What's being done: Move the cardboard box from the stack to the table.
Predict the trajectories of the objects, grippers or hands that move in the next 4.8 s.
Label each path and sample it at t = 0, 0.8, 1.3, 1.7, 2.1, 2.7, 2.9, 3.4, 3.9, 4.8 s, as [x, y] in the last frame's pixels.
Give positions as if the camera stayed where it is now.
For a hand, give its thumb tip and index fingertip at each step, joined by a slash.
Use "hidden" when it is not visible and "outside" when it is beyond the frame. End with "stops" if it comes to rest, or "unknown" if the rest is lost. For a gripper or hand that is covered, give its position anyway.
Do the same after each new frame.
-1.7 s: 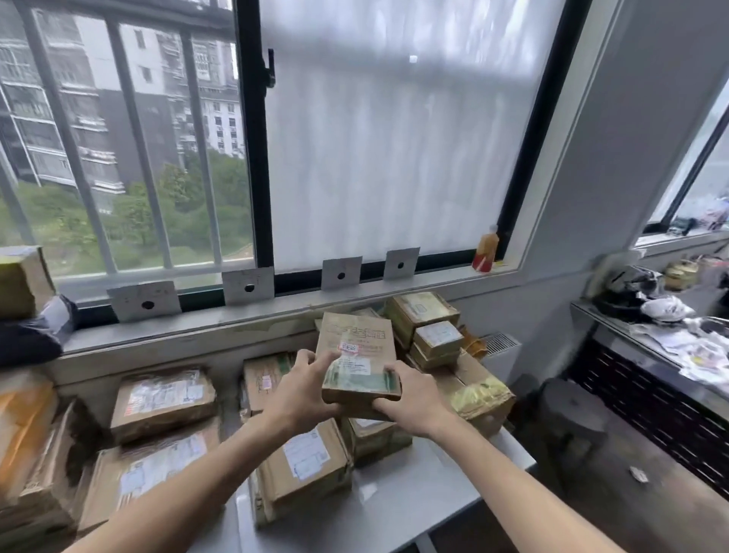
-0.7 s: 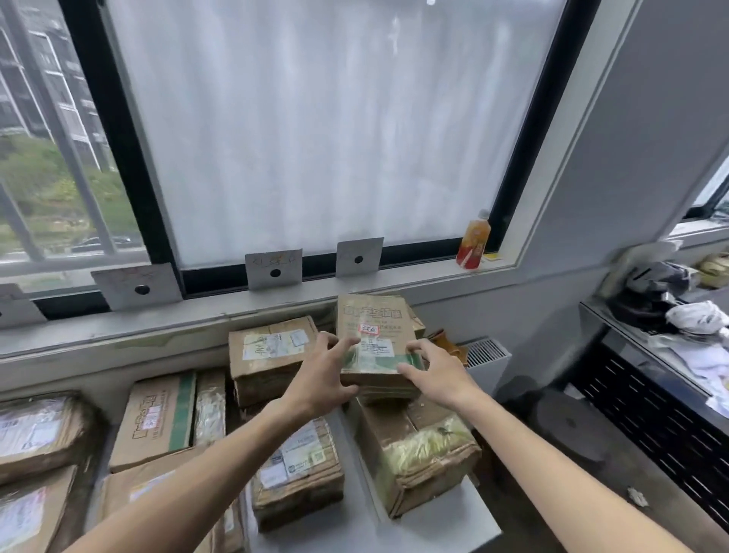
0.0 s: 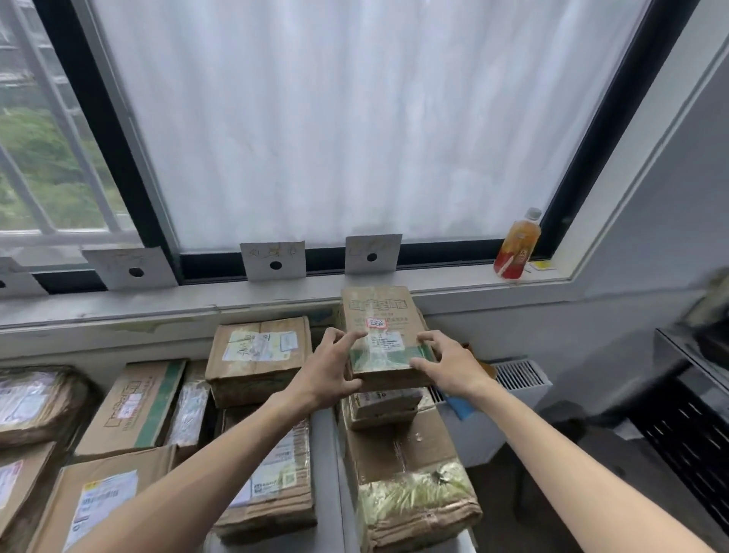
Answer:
left hand: [362, 379]/[366, 329] [340, 402]/[337, 340] outside outside unknown
right hand: [412, 359]/[416, 334] [414, 365]/[421, 331] [367, 541]/[330, 489] outside unknown

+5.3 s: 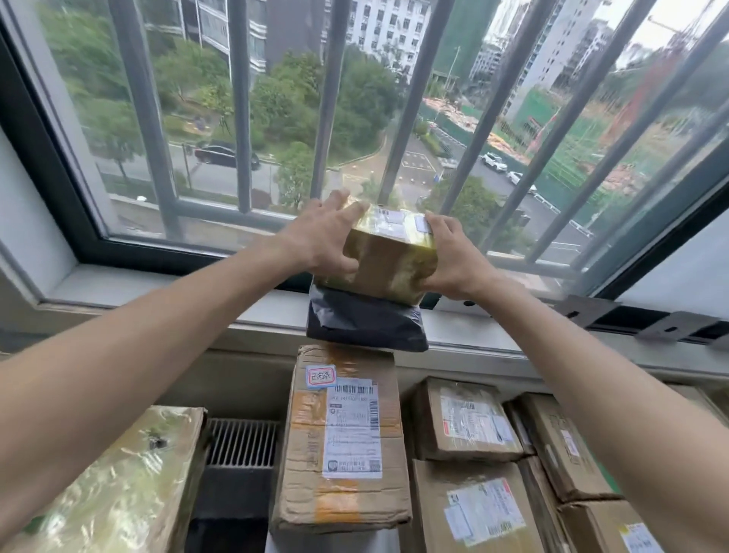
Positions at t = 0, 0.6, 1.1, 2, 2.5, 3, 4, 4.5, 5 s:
small yellow-taped box: [385, 251] [394, 265] [493, 432] outside outside outside outside outside [725, 497]
left hand: [355, 266]/[367, 198] [344, 312]/[376, 197] outside/[526, 406] outside outside outside outside outside outside
right hand: [415, 287]/[427, 215] [420, 330]/[460, 230] outside/[699, 474] outside outside outside outside outside outside

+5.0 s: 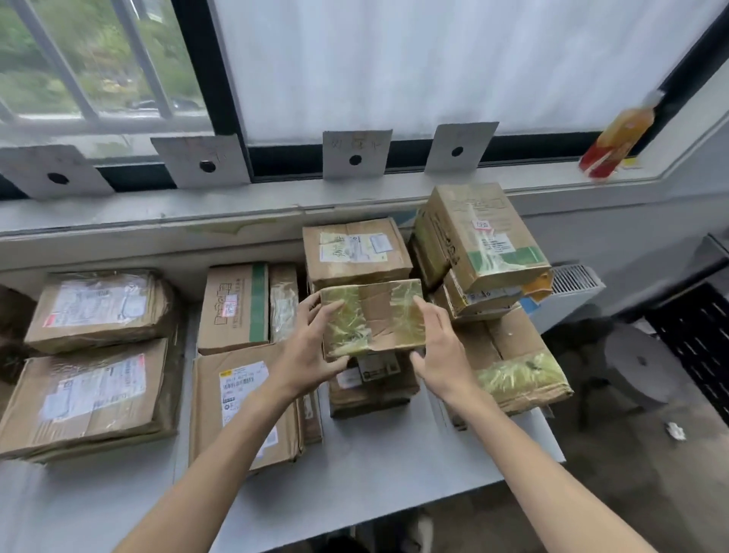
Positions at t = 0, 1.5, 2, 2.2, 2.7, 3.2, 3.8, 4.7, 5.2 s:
left hand: [350, 359]/[346, 304] [348, 348]/[326, 289] [352, 489]/[332, 424] [320, 531]/[292, 464] outside unknown
right hand: [415, 354]/[413, 300] [397, 331]/[401, 281] [395, 444]/[365, 396] [364, 472]/[333, 415] outside unknown

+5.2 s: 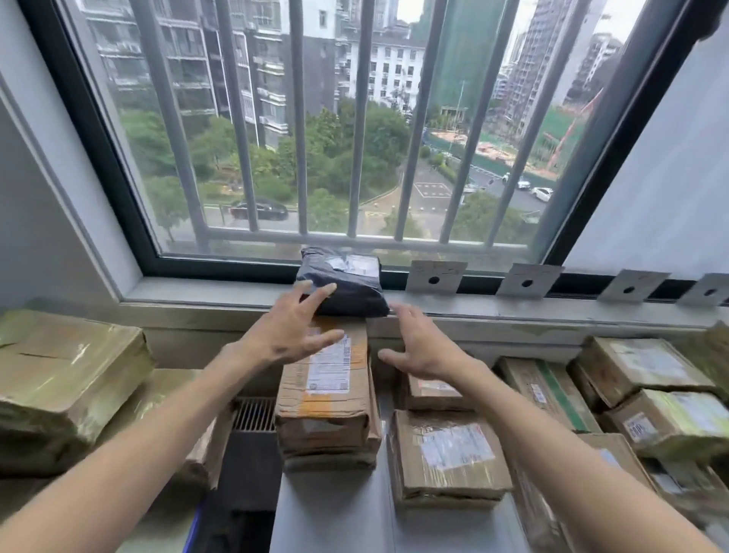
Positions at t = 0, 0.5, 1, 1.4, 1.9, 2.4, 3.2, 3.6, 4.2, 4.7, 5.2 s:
dark grey plastic parcel: [343, 283] [341, 283] [340, 288] [346, 274] [349, 257] [405, 353] [699, 539] outside outside outside [697, 476]
left hand: [345, 333]/[333, 283] [334, 283]/[328, 242] [326, 303]/[329, 247] [325, 294]/[327, 229] [320, 293]/[325, 210] [354, 402]/[396, 288] outside outside outside outside outside/[715, 430]
right hand: [378, 354]/[390, 302] [356, 283]/[366, 244] [356, 300]/[360, 255] [364, 288]/[364, 242] [367, 290]/[376, 222] [438, 411]/[443, 311] outside outside outside outside outside

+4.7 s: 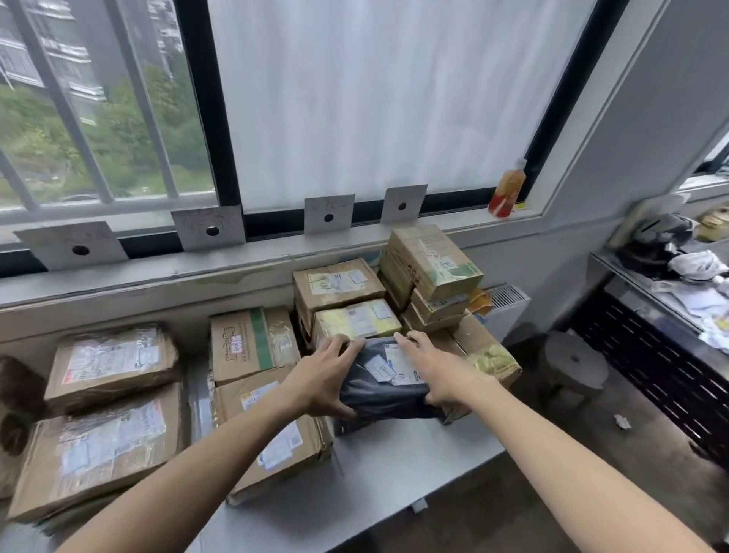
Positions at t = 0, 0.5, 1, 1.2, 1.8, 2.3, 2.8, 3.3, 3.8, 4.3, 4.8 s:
dark grey plastic parcel: [385, 380] [375, 373] [364, 373] [363, 375] [361, 377] [364, 376] [374, 378] stops
left hand: [360, 412]/[364, 332] [364, 398]/[356, 332] [370, 404]/[320, 358] [373, 408]/[340, 386] [368, 412]/[336, 385] [372, 408]/[339, 383] [371, 415]/[332, 363] [305, 469]/[275, 407] outside unknown
right hand: [431, 395]/[399, 328] [419, 371]/[383, 323] [410, 393]/[415, 345] [405, 400]/[404, 374] [404, 398]/[395, 373] [405, 396]/[395, 370] [415, 391]/[410, 327] [351, 428]/[337, 344] outside outside outside

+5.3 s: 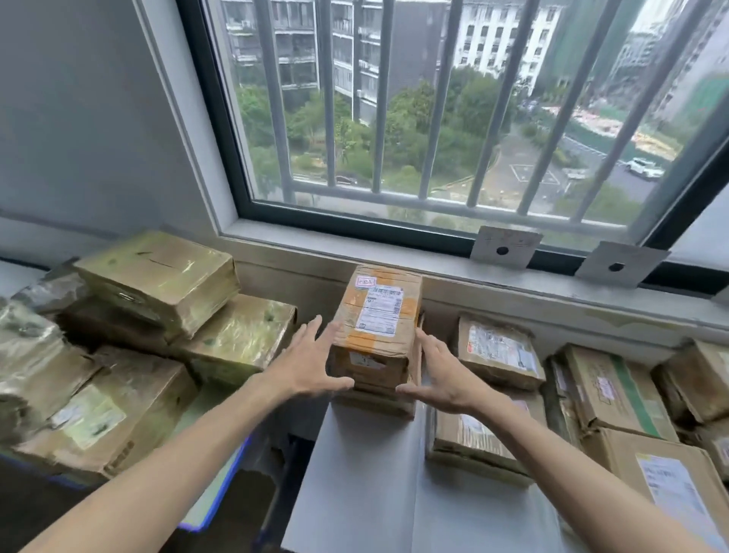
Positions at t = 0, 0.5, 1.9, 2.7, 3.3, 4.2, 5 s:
cardboard box with orange tape: [377, 322] [386, 323] [722, 476] outside outside outside outside
left hand: [354, 382]/[341, 311] [350, 369]/[368, 298] outside outside outside outside outside
right hand: [391, 387]/[414, 325] [380, 365]/[406, 306] outside outside outside outside outside

